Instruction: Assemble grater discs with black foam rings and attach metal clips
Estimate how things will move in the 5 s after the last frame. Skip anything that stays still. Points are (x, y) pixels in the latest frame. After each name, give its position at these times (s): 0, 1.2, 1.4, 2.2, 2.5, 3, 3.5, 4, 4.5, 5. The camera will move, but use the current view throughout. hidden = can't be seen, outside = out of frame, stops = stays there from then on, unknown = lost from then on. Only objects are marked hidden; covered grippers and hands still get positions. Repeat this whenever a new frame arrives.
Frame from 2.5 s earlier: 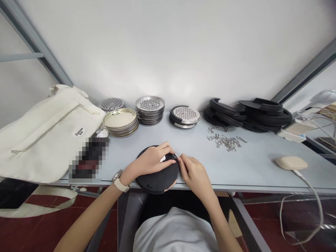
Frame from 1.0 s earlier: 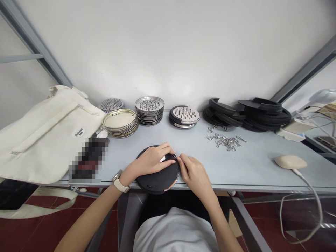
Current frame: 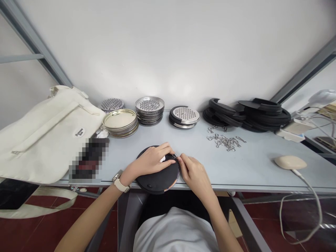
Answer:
small metal clip: (176, 157) (176, 157) (176, 157) (176, 157) (177, 156) (183, 155) (178, 152) (174, 153) stops

